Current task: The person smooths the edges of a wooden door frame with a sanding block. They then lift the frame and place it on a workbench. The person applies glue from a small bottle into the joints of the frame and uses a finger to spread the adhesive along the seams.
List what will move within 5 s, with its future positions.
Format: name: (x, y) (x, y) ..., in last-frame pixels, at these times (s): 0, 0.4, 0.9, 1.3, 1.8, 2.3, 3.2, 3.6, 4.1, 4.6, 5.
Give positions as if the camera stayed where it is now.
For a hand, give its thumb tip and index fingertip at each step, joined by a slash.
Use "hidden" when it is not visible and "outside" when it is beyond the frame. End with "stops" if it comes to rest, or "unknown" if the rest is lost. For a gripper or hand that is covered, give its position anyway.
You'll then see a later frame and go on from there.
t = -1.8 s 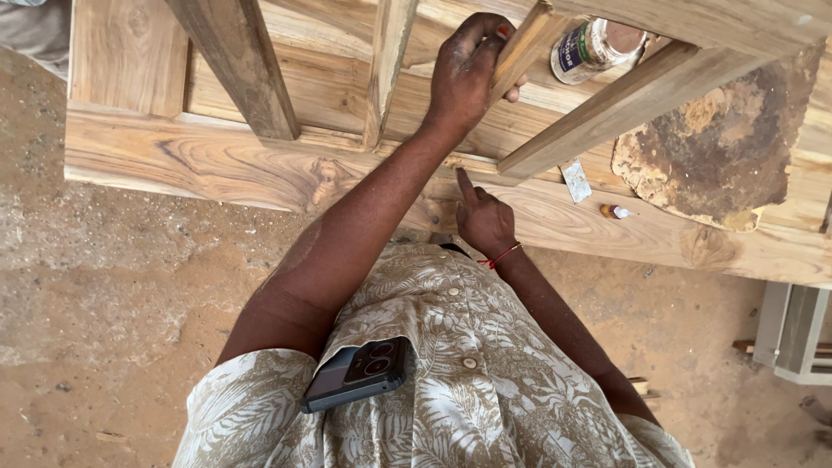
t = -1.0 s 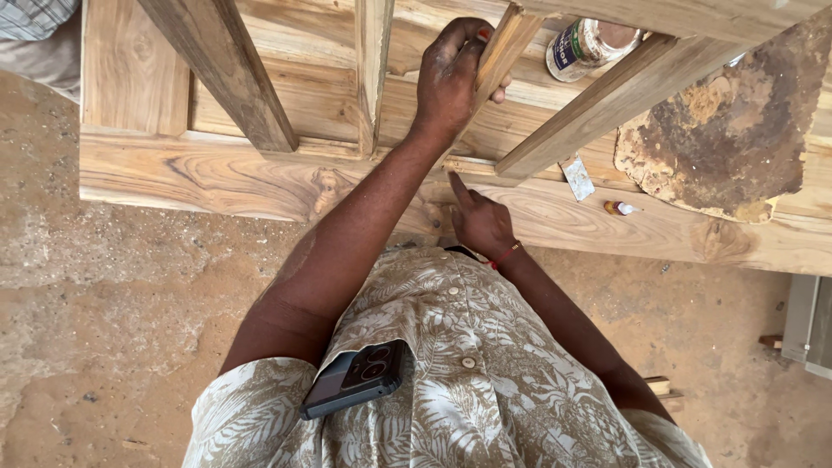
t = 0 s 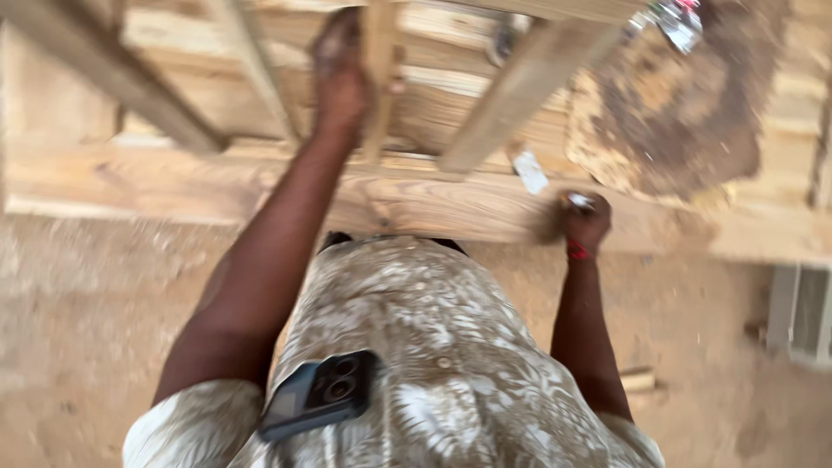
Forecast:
slatted wooden frame: (312, 65) (327, 76) (354, 67) (361, 63) (371, 61) stops
small glue bottle with white nozzle: (577, 202) (541, 209) (408, 187) (393, 171) (394, 169) (393, 170) (398, 169) stops
left hand: (348, 22)/(370, 11) (368, 30)/(389, 22) (390, 29)/(408, 26) (400, 24)/(416, 19) (406, 25)/(423, 21) (414, 24)/(429, 20) (416, 26)/(432, 21) (418, 26)/(432, 20) (418, 26)/(433, 20) (414, 28)/(428, 18) (410, 26)/(425, 18)
right hand: (568, 196)/(585, 194) (537, 208)/(551, 199) (436, 186)/(429, 167) (426, 173)/(416, 156) (429, 169)/(420, 157) (429, 170)/(419, 157) (431, 168)/(424, 157) stops

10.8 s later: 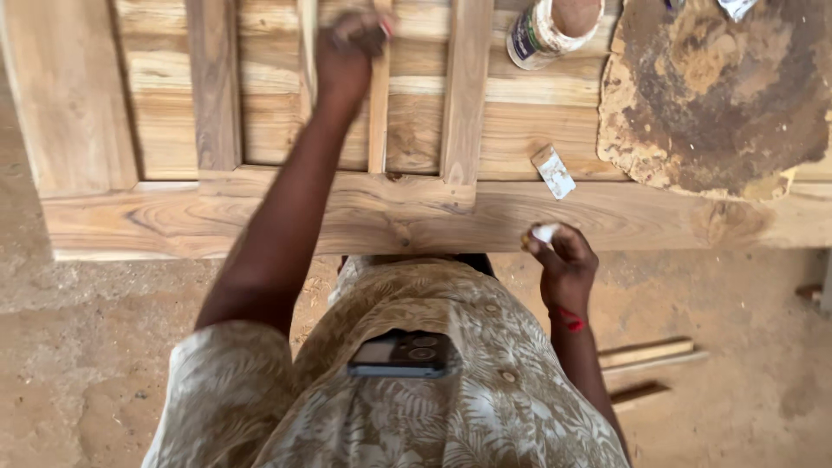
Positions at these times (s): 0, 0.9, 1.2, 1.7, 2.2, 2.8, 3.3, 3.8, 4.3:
slatted wooden frame: (341, 72) (337, 93) stops
small glue bottle with white nozzle: (538, 235) (471, 225) (479, 236) (497, 229) (509, 205) (556, 183) (647, 24) (640, 28) outside
smartphone in black case: (402, 355) (402, 355) (402, 355) (402, 355) (419, 370) (384, 422) (380, 451) (383, 462) (468, 450)
left hand: (365, 37)/(383, 23) (434, 207)/(435, 195) (442, 220)/(445, 210) (455, 260)/(444, 197) outside/(401, 459) outside outside outside outside
right hand: (532, 244)/(542, 229) (468, 238)/(470, 213) (479, 248)/(476, 224) (502, 238)/(498, 219) (515, 211)/(514, 188) (555, 189)/(569, 171) (630, 27)/(661, 16) (632, 36)/outside (662, 10)/outside

